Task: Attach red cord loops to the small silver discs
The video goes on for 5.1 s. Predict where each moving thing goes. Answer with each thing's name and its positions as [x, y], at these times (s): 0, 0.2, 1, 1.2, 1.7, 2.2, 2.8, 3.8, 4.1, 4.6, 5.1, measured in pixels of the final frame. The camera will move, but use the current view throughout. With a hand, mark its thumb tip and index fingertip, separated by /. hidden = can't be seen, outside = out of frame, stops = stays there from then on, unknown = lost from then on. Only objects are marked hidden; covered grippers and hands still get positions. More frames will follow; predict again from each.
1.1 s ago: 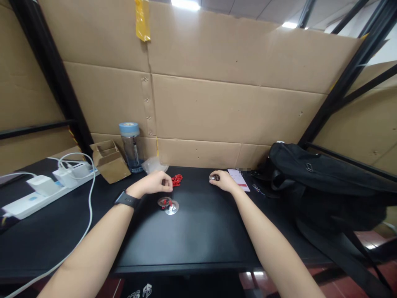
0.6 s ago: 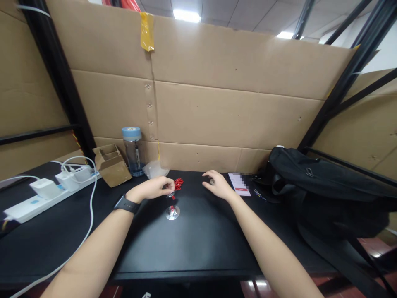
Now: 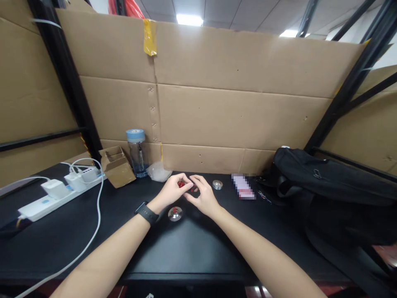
small silver disc with red cord: [193, 188] [193, 187] [217, 183] [217, 184] [216, 185] [214, 184] [214, 184] [214, 184] hidden hidden hidden
small silver disc with red cord: [176, 214] [176, 214] [176, 214] [175, 213] [182, 200] [187, 193] [191, 189] [220, 174] [217, 182] stops
left hand: [192, 184]/[188, 187] [191, 185]/[188, 184] [179, 195]/[181, 190] [176, 213]/[178, 207] [184, 195]/[185, 198] [189, 189]/[189, 183] [189, 184]/[188, 184] [177, 185]/[175, 188] [177, 185]/[176, 185] [167, 186]/[171, 185] [164, 190]/[165, 192]
right hand: [187, 195]/[188, 177] [190, 193]/[188, 176] [216, 186]/[214, 179] [216, 187]/[214, 181] [218, 187]/[215, 184] [205, 191]/[201, 182] [191, 197]/[191, 183] [217, 178]/[217, 170] [217, 187]/[216, 181] stops

